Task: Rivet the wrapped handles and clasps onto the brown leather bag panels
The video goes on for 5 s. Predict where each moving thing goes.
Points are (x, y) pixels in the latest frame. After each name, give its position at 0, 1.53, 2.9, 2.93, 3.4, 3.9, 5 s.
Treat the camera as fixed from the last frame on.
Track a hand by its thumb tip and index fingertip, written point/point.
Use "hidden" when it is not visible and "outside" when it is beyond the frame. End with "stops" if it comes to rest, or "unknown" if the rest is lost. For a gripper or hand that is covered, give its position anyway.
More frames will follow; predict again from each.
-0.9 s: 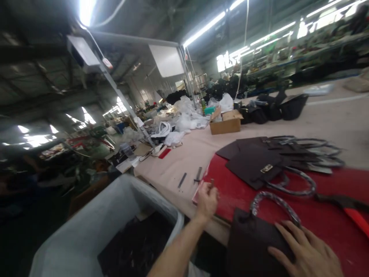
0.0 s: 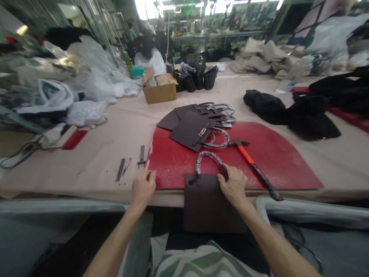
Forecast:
brown leather bag panel with handle and gold clasp: (192, 131) (192, 131) (190, 159) (190, 161) (208, 193) stops
left hand: (152, 173)/(153, 176) (151, 175)/(151, 173) (187, 140)/(181, 141) (183, 142)/(177, 144) (182, 180)/(178, 181) (185, 193)/(186, 195) (186, 196)/(188, 197)
right hand: (221, 173)/(224, 165) (217, 172)/(216, 168) (216, 177)/(218, 169) (217, 177)/(218, 168) (220, 173)/(218, 166) (218, 180)/(217, 172) (190, 192)/(189, 173)

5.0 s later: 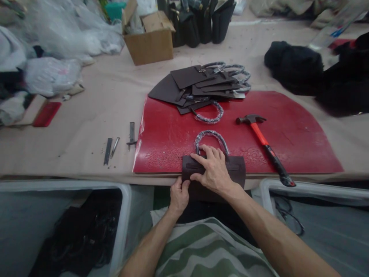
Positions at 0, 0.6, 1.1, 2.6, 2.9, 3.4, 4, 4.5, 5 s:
two-pronged metal punch: (132, 134) (132, 134) (134, 131) (171, 167) (172, 168) (172, 174) (171, 179) (172, 175) (176, 171)
left hand: (187, 179)/(189, 179) (137, 166)/(141, 170) (134, 134)/(129, 140) (183, 168)/(182, 164) (185, 169)/(183, 165) (184, 171)/(184, 167) (184, 172)/(183, 167) (184, 170)/(186, 164) (188, 167)/(191, 163)
right hand: (192, 176)/(191, 155) (194, 168)/(193, 153) (194, 169)/(193, 153) (191, 175)/(192, 155) (191, 175)/(192, 155) unknown

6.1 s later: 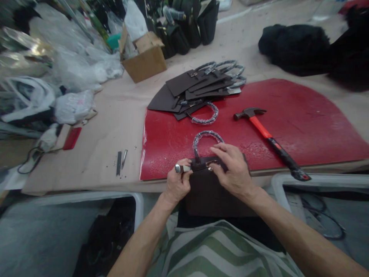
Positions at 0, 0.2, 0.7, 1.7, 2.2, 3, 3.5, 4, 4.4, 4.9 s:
claw hammer with orange and black handle: (269, 139) (269, 139) (266, 146) (238, 164) (270, 171) (261, 165) (267, 149) stops
two-pronged metal punch: (183, 168) (184, 167) (187, 164) (182, 168) (191, 166) (189, 163) (184, 166) (181, 167) (178, 165) (222, 163)
left hand: (189, 169)/(191, 167) (189, 169)/(191, 167) (189, 170)/(192, 166) (188, 170)/(191, 167) (190, 170)/(194, 165) (190, 169)/(194, 164) (189, 170)/(192, 166) (190, 169)/(192, 167) (189, 167)/(189, 165) (232, 165)/(233, 163)
right hand: (215, 162)/(211, 148) (254, 149)/(258, 140) (258, 149)/(263, 151) (231, 165)/(239, 176) (244, 173)/(252, 185) (259, 170)/(266, 182) (234, 174)/(230, 153) (233, 176)/(231, 156) stops

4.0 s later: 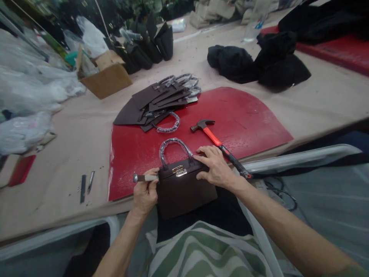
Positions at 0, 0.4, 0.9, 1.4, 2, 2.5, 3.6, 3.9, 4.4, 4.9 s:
two-pronged metal punch: (146, 178) (143, 176) (183, 165) (182, 164) (190, 163) (193, 162) (191, 160) (191, 159) (193, 160) (197, 162)
left hand: (155, 178)/(157, 175) (153, 177)/(154, 174) (190, 167)/(191, 164) (189, 168)/(191, 164) (195, 167)/(197, 162) (197, 166)/(199, 162) (195, 164)/(197, 162) (195, 163)/(197, 161) (196, 164)/(199, 162) (200, 166)/(202, 162)
right hand: (197, 176)/(193, 158) (197, 175)/(193, 158) (197, 173)/(194, 158) (199, 172)/(197, 157) (199, 171)/(197, 157) (199, 172)/(197, 157) (205, 170)/(197, 159) (205, 170)/(197, 159) (205, 171)/(198, 160) (216, 158)/(214, 151)

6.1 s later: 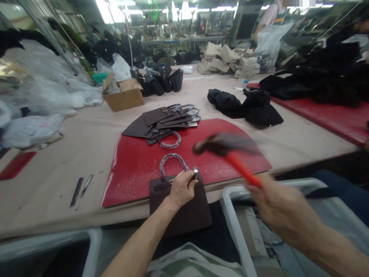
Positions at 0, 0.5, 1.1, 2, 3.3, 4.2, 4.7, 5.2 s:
brown leather bag panel with handle and gold clasp: (180, 205) (180, 205) (180, 202) (181, 202) (181, 202) (182, 202) (177, 197) (177, 196)
two-pronged metal punch: (195, 172) (193, 174) (163, 165) (121, 170) stops
left hand: (194, 180)/(196, 179) (194, 179)/(197, 179) (173, 167)/(174, 165) (160, 184)/(159, 183) (159, 180)/(159, 182) (163, 189)/(161, 182) (164, 191)/(162, 182) (155, 189)/(154, 182)

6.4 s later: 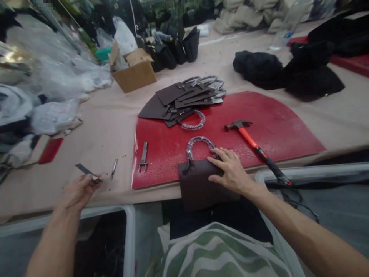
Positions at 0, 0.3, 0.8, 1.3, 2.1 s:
brown leather bag panel with handle and gold clasp: (208, 183) (208, 183) (209, 182) (210, 181) (215, 188)
flat steel chisel punch: (88, 172) (138, 168) (194, 170) (199, 170) (205, 167)
left hand: (94, 170)/(93, 174) (145, 168)/(141, 163) (199, 170)/(199, 166) (202, 170)/(204, 167) (206, 169)/(209, 168)
right hand: (209, 175)/(207, 158) (210, 176)/(207, 159) (209, 177)/(208, 159) (210, 177)/(208, 158) (253, 152)/(254, 149)

